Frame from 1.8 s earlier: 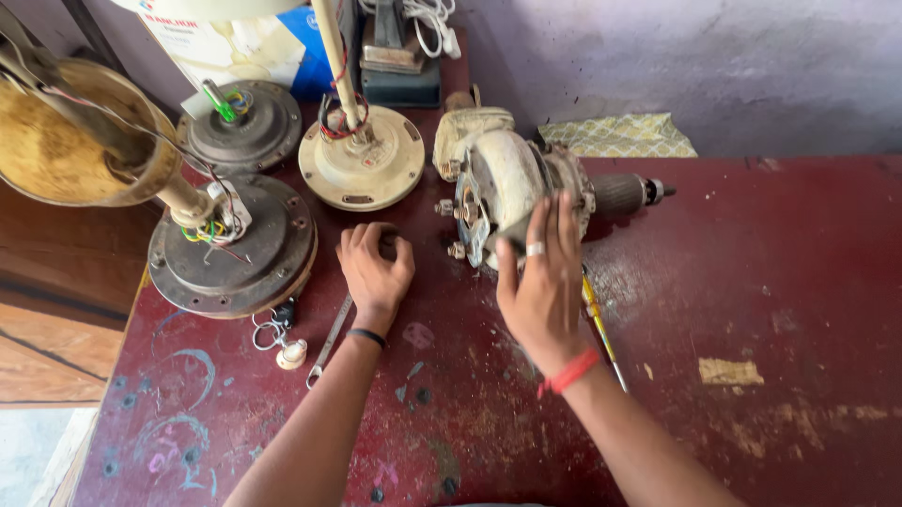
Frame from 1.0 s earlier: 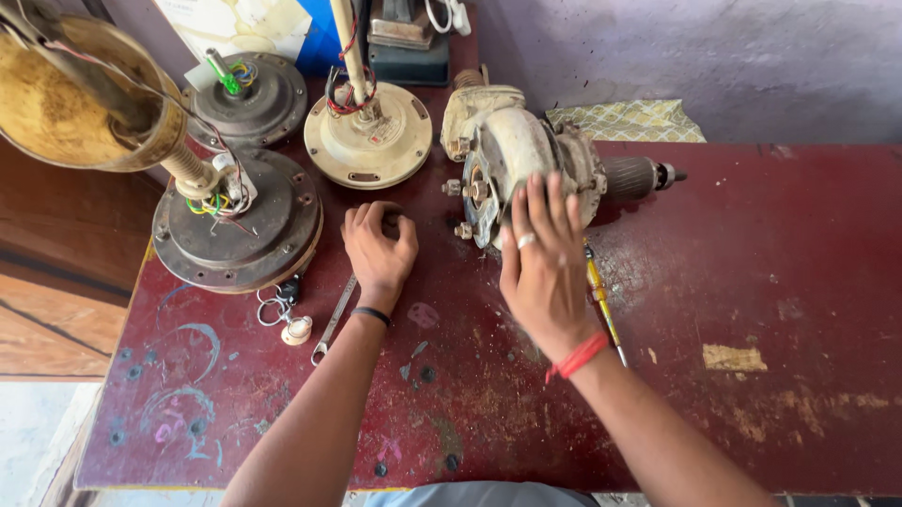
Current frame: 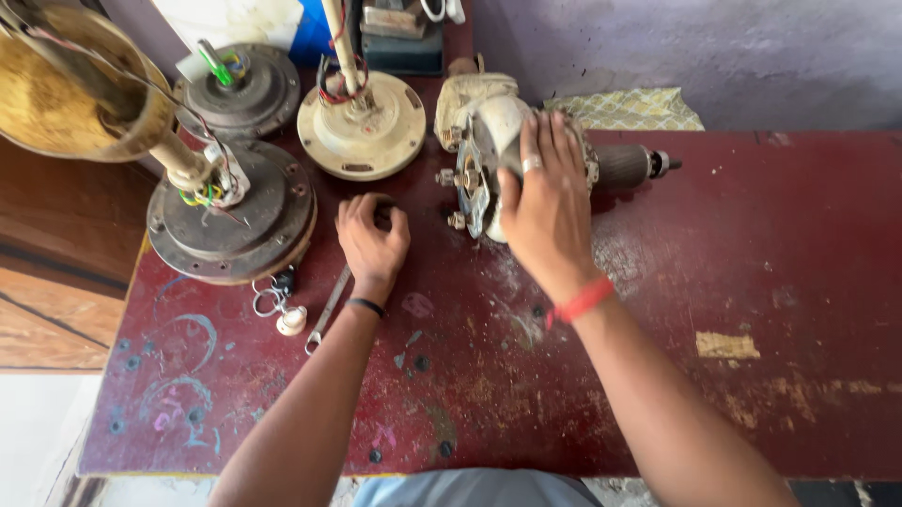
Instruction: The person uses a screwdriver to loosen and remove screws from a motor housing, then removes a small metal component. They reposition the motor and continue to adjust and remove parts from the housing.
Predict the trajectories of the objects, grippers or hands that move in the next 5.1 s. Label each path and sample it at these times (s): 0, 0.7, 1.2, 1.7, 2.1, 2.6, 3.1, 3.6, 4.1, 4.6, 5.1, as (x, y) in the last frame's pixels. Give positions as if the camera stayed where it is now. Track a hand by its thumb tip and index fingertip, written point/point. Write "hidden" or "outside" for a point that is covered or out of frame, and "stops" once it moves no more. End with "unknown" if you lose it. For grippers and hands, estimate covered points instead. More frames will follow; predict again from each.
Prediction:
dark piece of sandpaper: (513, 155) (503, 143) (518, 179) (519, 198) (519, 165) (510, 140) (506, 308) (538, 328) (530, 359) (550, 310) (534, 320)
left hand: (397, 214)/(391, 210) (399, 212)/(393, 210) (396, 211)/(393, 210) (397, 213)/(394, 213) (398, 213)/(391, 209) (397, 212)/(393, 209) (399, 212)/(396, 209) (407, 211)/(402, 207) (412, 211)/(405, 204) (405, 210)/(400, 208) (395, 230)/(399, 246)
right hand: (512, 175)/(536, 132) (511, 149)/(529, 116) (519, 168)/(545, 127) (510, 190)/(548, 144) (503, 174)/(550, 134) (491, 168)/(545, 133) (514, 307)/(506, 293) (543, 334)/(548, 331) (535, 356)/(544, 353) (558, 316)/(567, 321) (541, 312)/(549, 326)

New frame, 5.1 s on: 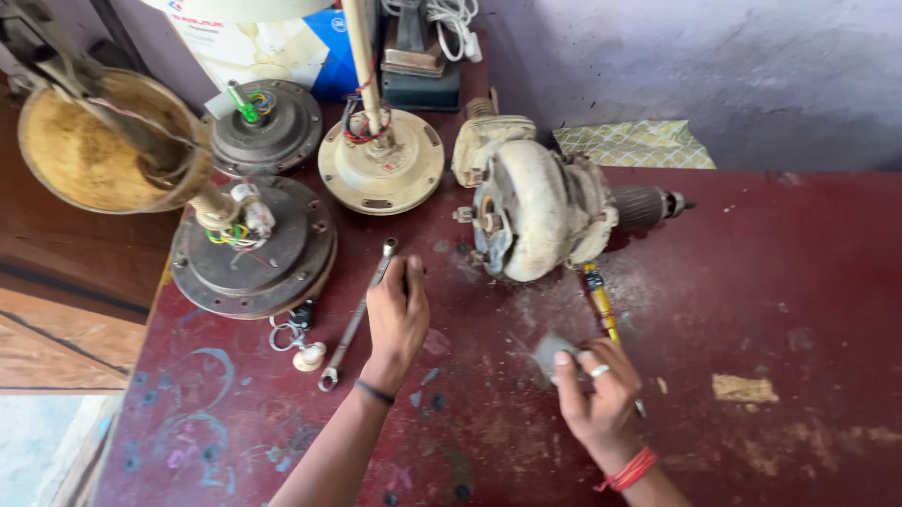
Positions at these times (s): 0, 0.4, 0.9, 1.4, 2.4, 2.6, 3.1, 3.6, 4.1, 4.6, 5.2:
yellow-handled screwdriver: (607, 323) (607, 323) (607, 323) (675, 302) (718, 117) (718, 112) (723, 105) (672, 120) (639, 131) (634, 133) (704, 111)
dark piece of sandpaper: (554, 355) (545, 324) stops
left hand: (416, 262)/(420, 277) (528, 333)/(535, 327) (488, 309)/(485, 308) (580, 173)/(562, 132) (581, 167)/(561, 158) (579, 165)/(561, 160) (577, 168)/(563, 160) (571, 164)/(561, 159) (570, 162)/(563, 156) (571, 158)/(564, 149) (566, 162)/(562, 158)
right hand: (561, 348)/(569, 361) (548, 340)/(545, 323) (625, 365)/(635, 340) (668, 348)/(666, 352) (600, 183)/(609, 183) (609, 178)/(621, 167) (607, 180)/(618, 173) (597, 182)/(608, 170) (597, 189)/(603, 177) (586, 193)/(596, 179) (598, 176)/(611, 167)

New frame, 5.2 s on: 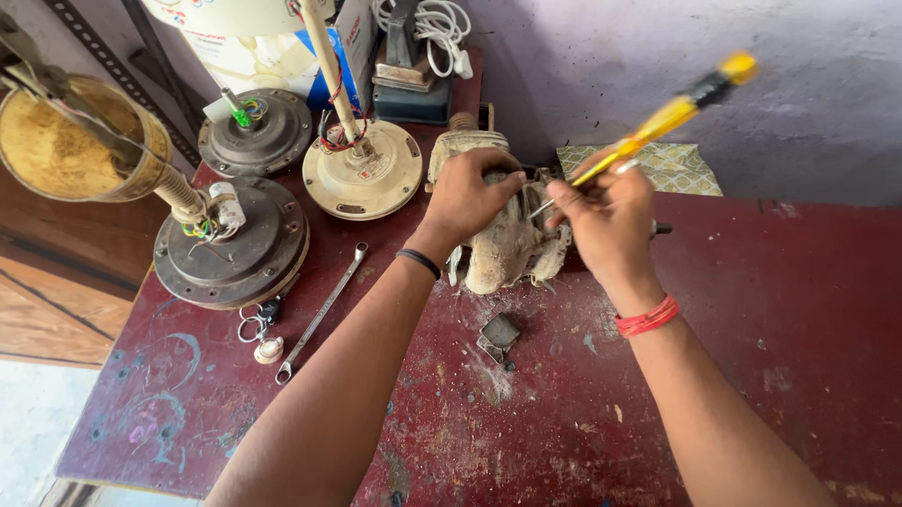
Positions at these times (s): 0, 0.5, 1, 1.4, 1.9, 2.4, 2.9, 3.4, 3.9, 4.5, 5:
yellow-handled screwdriver: (648, 132) (663, 115) (601, 106) (615, 94) (590, 104) (600, 98) (619, 91) (592, 109) (596, 99) (593, 108) (598, 102)
left hand: (519, 178)/(518, 174) (531, 196)/(518, 174) (518, 186)/(518, 178) stops
right hand: (543, 194)/(558, 186) (553, 186)/(566, 182) (545, 164)/(561, 143) (544, 160)/(558, 151) (541, 159)/(557, 149) (541, 147)/(558, 139) (541, 158)/(556, 152) (542, 157)/(558, 141) (544, 156)/(555, 140) (537, 164)/(551, 149) (540, 157)/(553, 139)

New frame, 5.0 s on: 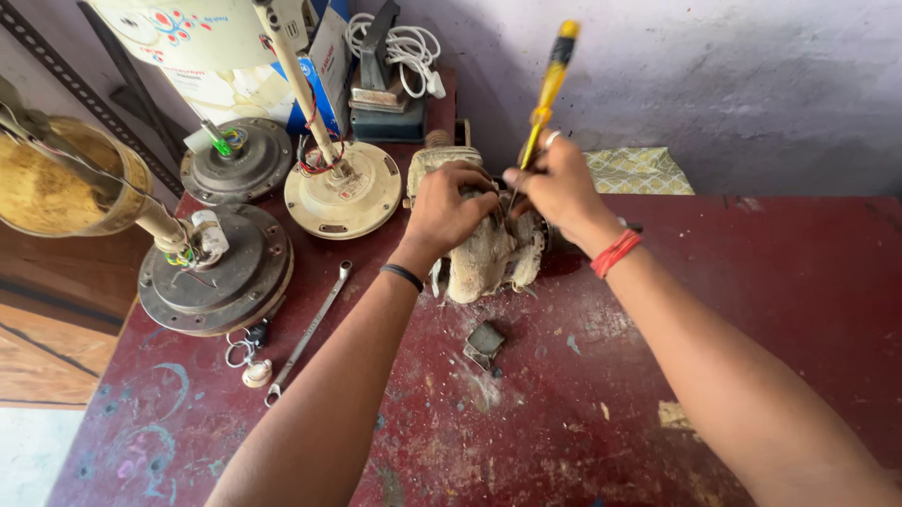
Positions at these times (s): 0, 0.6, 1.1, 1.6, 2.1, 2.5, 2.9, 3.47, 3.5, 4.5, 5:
yellow-handled screwdriver: (543, 113) (537, 126) (632, 256) (632, 323) (627, 334) (578, 317) (513, 347) stops
dark piece of sandpaper: (483, 342) (483, 342) (483, 342) (483, 342) (483, 342) (483, 342) (483, 342) (528, 276) (544, 251) (471, 224) (465, 203)
left hand: (489, 198)/(486, 191) (488, 196)/(483, 190) (457, 194)/(461, 181) (387, 305)/(394, 297) (390, 320)/(398, 313) (424, 230)/(424, 200) (483, 205)/(483, 191) (461, 214)/(477, 169) (459, 211)/(477, 169) (456, 246)/(463, 184) (450, 234)/(454, 189)
right hand: (508, 167)/(519, 149) (506, 178)/(518, 148) (605, 315)/(607, 312) (619, 391)/(631, 397) (619, 394)/(640, 402) (590, 387)/(603, 387) (504, 363)/(515, 342) (549, 264)/(550, 264) (567, 245)/(570, 245) (491, 233)/(490, 223) (479, 231)/(471, 185)

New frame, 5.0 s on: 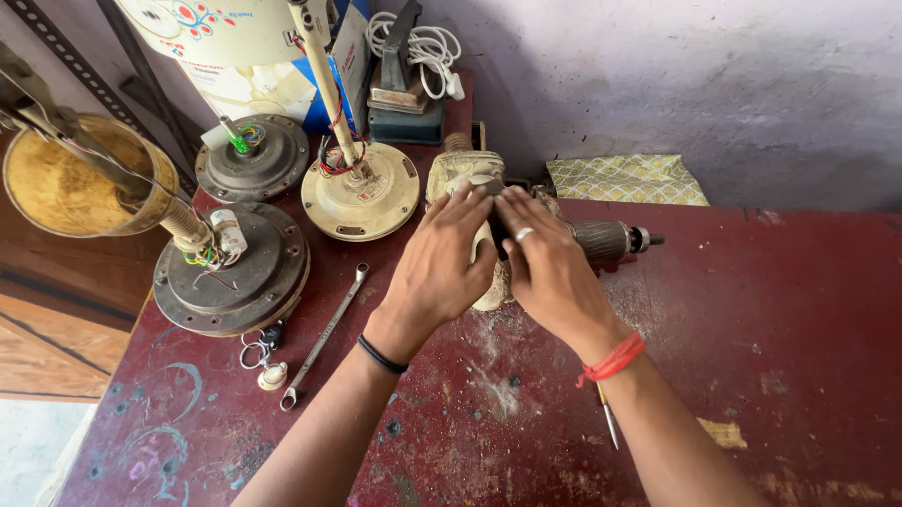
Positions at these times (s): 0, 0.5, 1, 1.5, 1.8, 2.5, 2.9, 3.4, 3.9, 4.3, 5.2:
dark piece of sandpaper: (495, 214) (505, 203) (503, 218) (500, 198) (501, 207) (502, 228) (508, 241) (496, 221) (484, 202) (488, 212) (497, 235)
left hand: (483, 247)/(487, 200) (513, 232)/(497, 175) (509, 256)/(501, 182) (491, 223)/(491, 173) (494, 234)/(487, 188) (489, 245)/(486, 188) (500, 253)/(493, 198) (505, 245)/(494, 189) (486, 229)/(480, 181) (480, 250)/(478, 200) (482, 297)/(474, 232)
right hand: (512, 244)/(505, 197) (508, 226)/(507, 177) (508, 240)/(499, 175) (487, 215)/(505, 182) (479, 239)/(486, 197) (487, 239)/(508, 187) (494, 257)/(505, 199) (489, 245)/(493, 203) (453, 225)/(485, 188) (463, 238)/(479, 209) (490, 307)/(523, 251)

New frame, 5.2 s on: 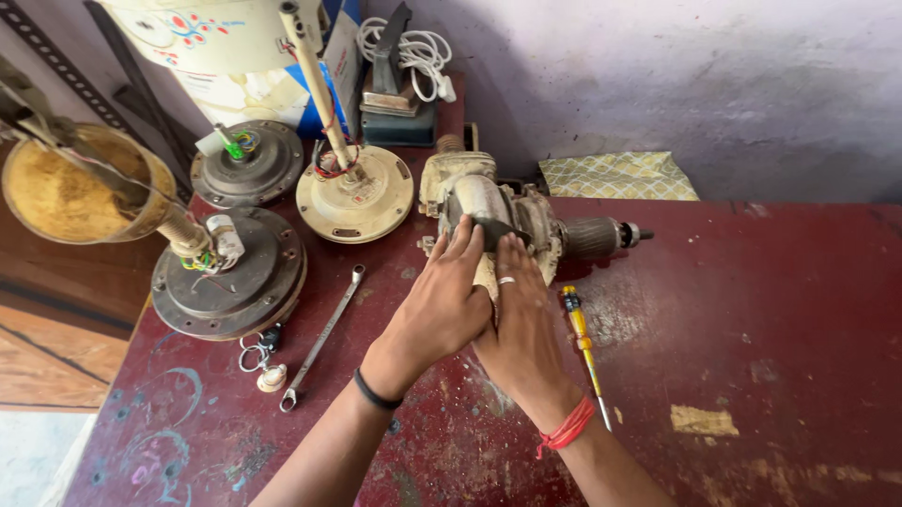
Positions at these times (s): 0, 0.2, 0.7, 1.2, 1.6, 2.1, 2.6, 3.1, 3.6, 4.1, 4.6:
dark piece of sandpaper: (492, 232) (485, 223) (477, 187) hidden hidden hidden (471, 206) (483, 207) (491, 236) (488, 255) (486, 301)
left hand: (477, 291)/(468, 229) (500, 239)/(493, 209) (497, 177)/(439, 175) (483, 179)/(445, 181) (473, 171)/(464, 173) (481, 173)/(446, 179) (494, 176)/(452, 187) (512, 204)/(484, 198) (517, 290)/(466, 240) (408, 293)/(407, 289) (384, 281)/(384, 280)
right hand: (486, 302)/(517, 246) (464, 268)/(481, 209) (476, 247)/(471, 219) (474, 241)/(496, 192) (475, 235)/(495, 185) (469, 241)/(495, 178) (473, 248)/(484, 230) (467, 244)/(475, 200) (486, 269)/(500, 235) (474, 268)/(499, 245) (472, 291)/(495, 253)

